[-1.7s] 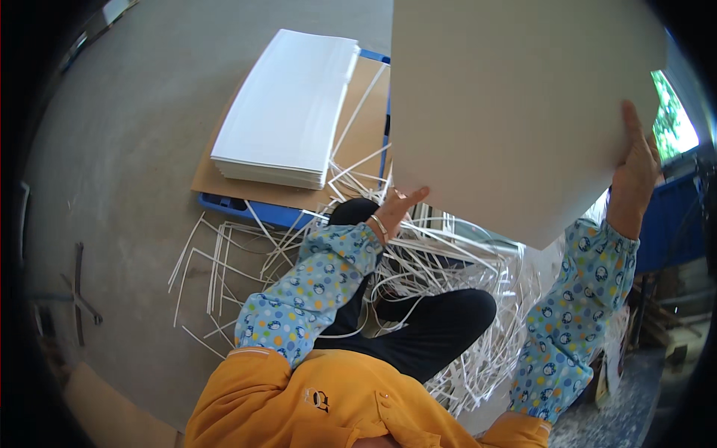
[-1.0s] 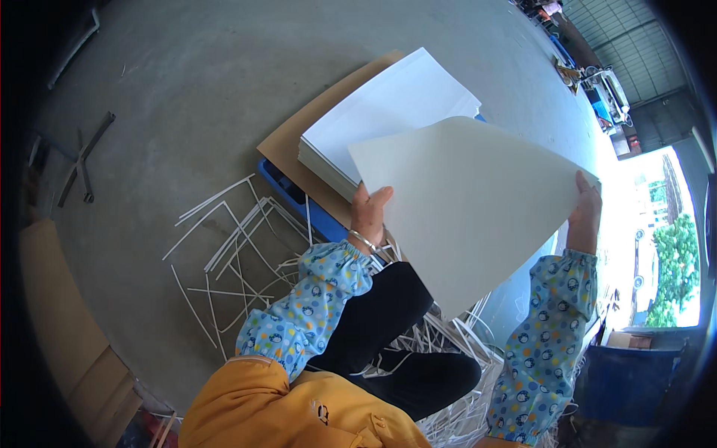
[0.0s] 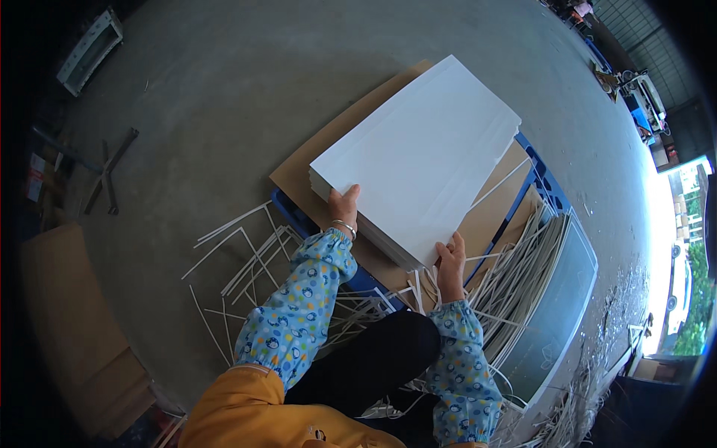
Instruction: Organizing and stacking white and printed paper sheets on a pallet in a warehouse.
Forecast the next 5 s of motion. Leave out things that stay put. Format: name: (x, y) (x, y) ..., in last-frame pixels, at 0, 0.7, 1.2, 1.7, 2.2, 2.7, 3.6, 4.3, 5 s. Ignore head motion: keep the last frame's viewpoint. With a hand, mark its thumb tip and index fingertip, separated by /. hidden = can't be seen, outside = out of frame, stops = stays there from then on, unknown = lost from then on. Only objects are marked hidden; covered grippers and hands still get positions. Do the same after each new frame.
bunch of white paper sheets: (420, 159) (423, 163) (396, 171) stops
bunch of green printed sheets with white backs: (555, 308) (555, 308) (555, 308) (555, 308) (555, 308) (555, 308) (536, 292) (535, 286) (521, 300)
left hand: (357, 186)/(350, 182) (330, 168)/(317, 157) (338, 171)/(326, 155) (465, 225)/(467, 222) (455, 298)/(454, 291) (449, 296)/(446, 290) (451, 295)/(447, 288) (470, 297)/(461, 295) (408, 328)/(430, 285)
right hand: (439, 245)/(450, 231) (428, 259)/(430, 261) (438, 278)/(440, 272) (506, 355)/(508, 354) (495, 354)/(501, 356) (484, 367)/(477, 369) (499, 365)/(496, 367) (518, 343)/(514, 346) (476, 402)/(506, 391)

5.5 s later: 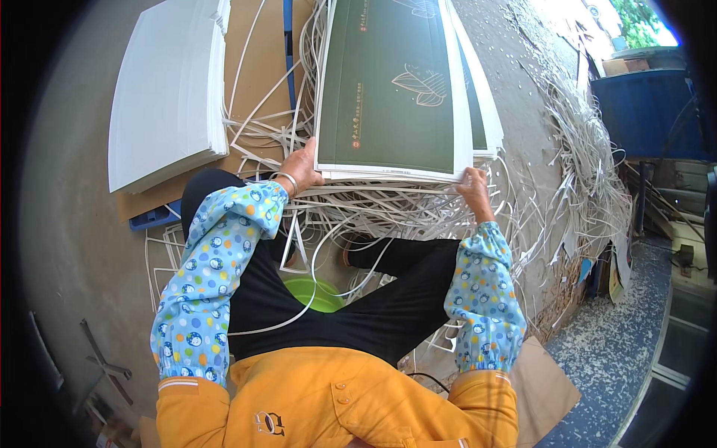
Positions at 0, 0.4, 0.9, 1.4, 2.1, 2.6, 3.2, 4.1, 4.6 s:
bunch of green printed sheets with white backs: (392, 81) (391, 80) (393, 83) (395, 73) (395, 103) (402, 95) (427, 97) (428, 76) (309, 91)
left hand: (318, 180)/(312, 147) (315, 148)/(311, 154) (330, 150)/(318, 143) (323, 153)/(317, 140) (329, 189)/(330, 143) (360, 172)/(373, 157) (402, 182)/(415, 169) (360, 103)/(369, 88) (144, 149)/(144, 125)
right hand: (459, 185)/(466, 168) (474, 171)/(473, 167) (458, 181)/(461, 173) (470, 161)/(466, 164) (429, 201)/(425, 200) (460, 177)/(449, 180) (460, 181)/(463, 171) (444, 172)/(465, 166) (454, 117)/(462, 112)

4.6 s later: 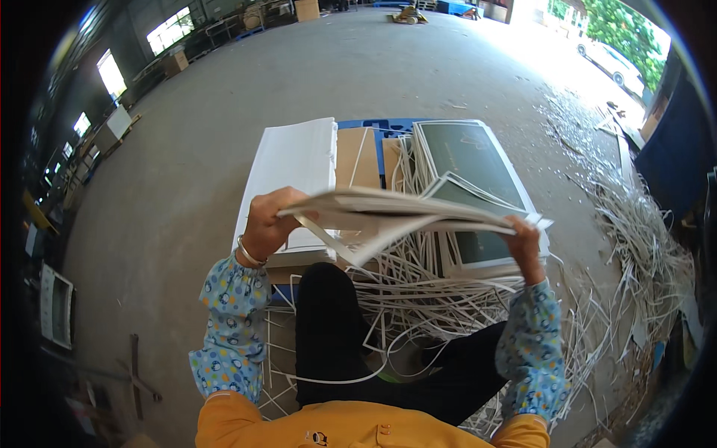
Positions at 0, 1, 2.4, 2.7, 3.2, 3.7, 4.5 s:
bunch of green printed sheets with white backs: (403, 213) (453, 199) (449, 191) (442, 189) (433, 192) (422, 191) (421, 203)
left hand: (312, 217)/(314, 205) (385, 190)/(381, 178) (392, 189)/(390, 178) (393, 197)/(392, 186) (391, 190)/(392, 183) (400, 199)/(398, 191) (406, 209)/(407, 201)
right hand: (499, 228)/(505, 224) (537, 177)/(546, 168) (491, 171)/(505, 165) (466, 168)/(480, 160) (398, 172)/(406, 156) (387, 163)/(405, 172) (403, 173)/(419, 185)

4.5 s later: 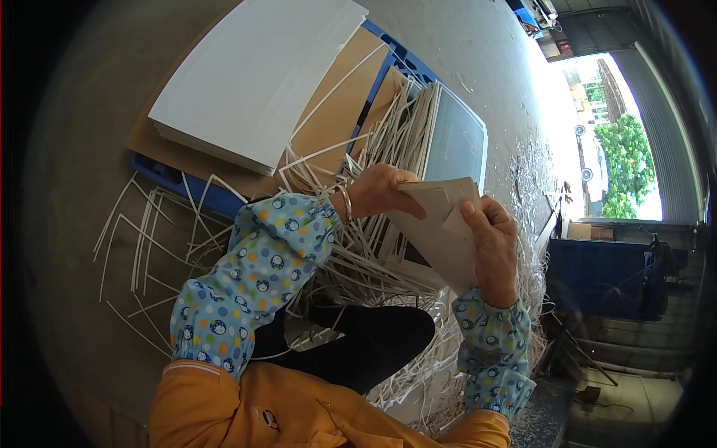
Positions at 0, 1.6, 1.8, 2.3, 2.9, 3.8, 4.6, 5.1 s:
bunch of green printed sheets with white backs: (448, 233) (434, 223) (431, 220) (266, 195) (239, 171) (244, 188) (250, 176) (259, 192)
left hand: (420, 215)/(420, 201) (400, 196)/(404, 186) (357, 149)/(364, 141) (99, 132)/(96, 105) (135, 157)/(133, 142) (133, 167)/(131, 145) (144, 159)/(144, 143) (119, 183)/(112, 134)
right hand: (466, 203)/(468, 224) (467, 305)/(472, 308) (505, 297)/(512, 300) (329, 198)/(342, 204) (288, 164)/(300, 159) (345, 199)/(362, 195) (350, 189)/(373, 190) (341, 195)/(363, 193)

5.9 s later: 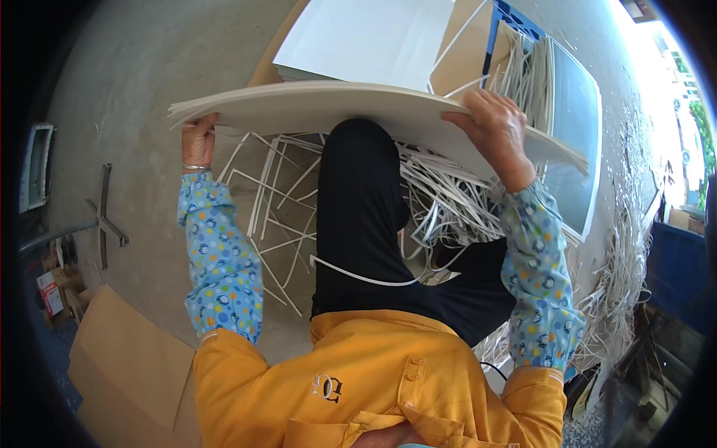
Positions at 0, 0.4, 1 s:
bunch of green printed sheets with white backs: (381, 114) (329, 109) (331, 113)
left hand: (210, 115)/(202, 101) (240, 113)/(235, 99) (248, 108)/(243, 93)
right hand: (449, 117)/(473, 114) (382, 114)/(396, 88) (222, 105)/(235, 94)

